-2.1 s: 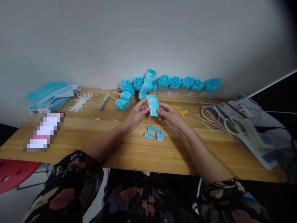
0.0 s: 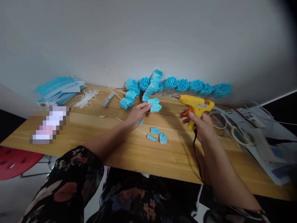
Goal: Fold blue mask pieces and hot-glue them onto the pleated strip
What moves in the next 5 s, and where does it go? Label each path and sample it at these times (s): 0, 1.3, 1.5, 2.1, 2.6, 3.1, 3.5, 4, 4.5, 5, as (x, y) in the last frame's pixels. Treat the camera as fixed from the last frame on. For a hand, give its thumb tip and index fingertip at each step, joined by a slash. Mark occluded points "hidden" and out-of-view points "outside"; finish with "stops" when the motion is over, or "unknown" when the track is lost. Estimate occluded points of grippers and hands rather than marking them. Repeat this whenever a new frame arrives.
yellow hot glue gun: (195, 105) (174, 118) (175, 117) (176, 117) (176, 117) (177, 117) (178, 116) (180, 115) (178, 116) (181, 115)
right hand: (186, 112)/(183, 111) (171, 124)/(167, 126) (171, 124)/(167, 125) (172, 123)/(168, 124) (172, 123)/(168, 124) (173, 123)/(169, 125) (174, 122)/(171, 125) (176, 122)/(172, 124) (174, 122)/(170, 125) (177, 120)/(173, 122)

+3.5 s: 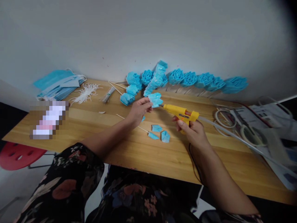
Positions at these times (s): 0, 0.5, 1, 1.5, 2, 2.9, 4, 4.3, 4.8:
yellow hot glue gun: (183, 114) (185, 113) (183, 114) (186, 112) (189, 113) hidden hidden (186, 114) (187, 115)
right hand: (178, 120)/(174, 123) (180, 120)/(176, 122) (178, 120)/(174, 122) (181, 118)/(176, 120) (184, 118)/(178, 122) unknown

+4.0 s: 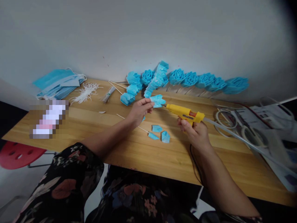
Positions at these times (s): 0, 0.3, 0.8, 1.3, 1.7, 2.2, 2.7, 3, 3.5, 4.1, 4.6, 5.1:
long blue pleated strip: (150, 89) (150, 89) (150, 89) (150, 90) (150, 90) (150, 89) (150, 89) (151, 88) (155, 84) (152, 85) (150, 86) (151, 87)
yellow hot glue gun: hidden (187, 114) (188, 116) (180, 118) (180, 118) (182, 116) (185, 116) (190, 111) (189, 114) (194, 118) stops
folded blue mask piece: (144, 118) (144, 118) (144, 118) (144, 118) (144, 118) (144, 118) (144, 118) (144, 118) (144, 118) (144, 118) (148, 123) (161, 117)
left hand: (157, 102)/(151, 104) (157, 102)/(151, 104) (157, 102)/(150, 103) (157, 104)/(152, 104) (157, 104)/(152, 104) (157, 103)/(150, 104) (156, 103)/(150, 103) (156, 102)/(151, 103) (151, 96)/(147, 98) (151, 95)/(146, 97) (152, 96)/(147, 97) (158, 105)/(154, 105)

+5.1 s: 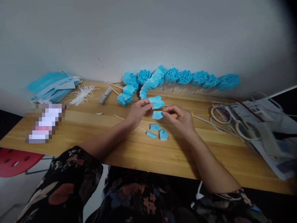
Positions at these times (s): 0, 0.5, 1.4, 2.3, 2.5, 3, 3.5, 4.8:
left hand: (155, 104)/(151, 105) (157, 107)/(153, 107) (159, 108)/(155, 106) (159, 108)/(155, 109) (160, 106)/(155, 111) (158, 107)/(152, 111) (159, 108)/(153, 113) (155, 108)/(153, 111)
right hand: (163, 113)/(162, 114) (164, 111)/(163, 113) (164, 111)/(164, 111) (159, 112)/(161, 115) (159, 113)/(162, 115) (165, 106)/(160, 107) (162, 111)/(161, 102) (165, 111)/(163, 101)

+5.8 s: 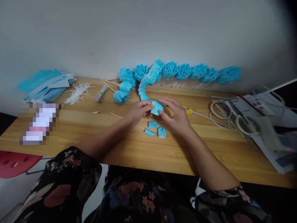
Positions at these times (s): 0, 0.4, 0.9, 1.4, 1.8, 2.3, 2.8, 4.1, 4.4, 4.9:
long blue pleated strip: (143, 87) (142, 89) (142, 90) (142, 91) (143, 91) (149, 89) (146, 91) (156, 96) (160, 92) (156, 89)
left hand: (155, 106)/(152, 108) (156, 106)/(152, 108) (156, 106)/(152, 110) (155, 106)/(152, 109) (155, 106)/(151, 108) (158, 108)/(154, 110) (158, 109)/(155, 111) (151, 98)/(151, 100) (154, 103)/(156, 104) (153, 102)/(155, 106)
right hand: (160, 111)/(155, 101) (159, 111)/(155, 101) (160, 110)/(157, 101) (165, 96)/(164, 82) (163, 78)/(158, 74) (158, 68)/(155, 63) (156, 74)/(150, 71) (161, 84)/(160, 92) (170, 77)/(171, 83) (169, 72)/(171, 77)

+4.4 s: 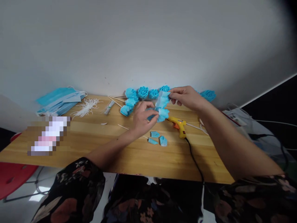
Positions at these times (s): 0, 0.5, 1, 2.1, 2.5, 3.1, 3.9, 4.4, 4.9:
long blue pleated strip: (160, 107) (157, 105) (163, 113) (166, 113) (164, 112) (148, 109) (147, 113) stops
left hand: (156, 114)/(158, 116) (155, 114)/(156, 118) (159, 114)/(158, 118) (157, 120)/(155, 124) (163, 131)/(160, 133) (157, 123)/(155, 126) (152, 120)/(150, 123) stops
right hand: (167, 96)/(168, 100) (166, 93)/(167, 96) (169, 101)/(170, 107) (175, 108)/(176, 104) (169, 93)/(172, 91) (158, 86)/(154, 83) (175, 112)/(176, 109) (198, 124)/(197, 122) (207, 133)/(203, 130)

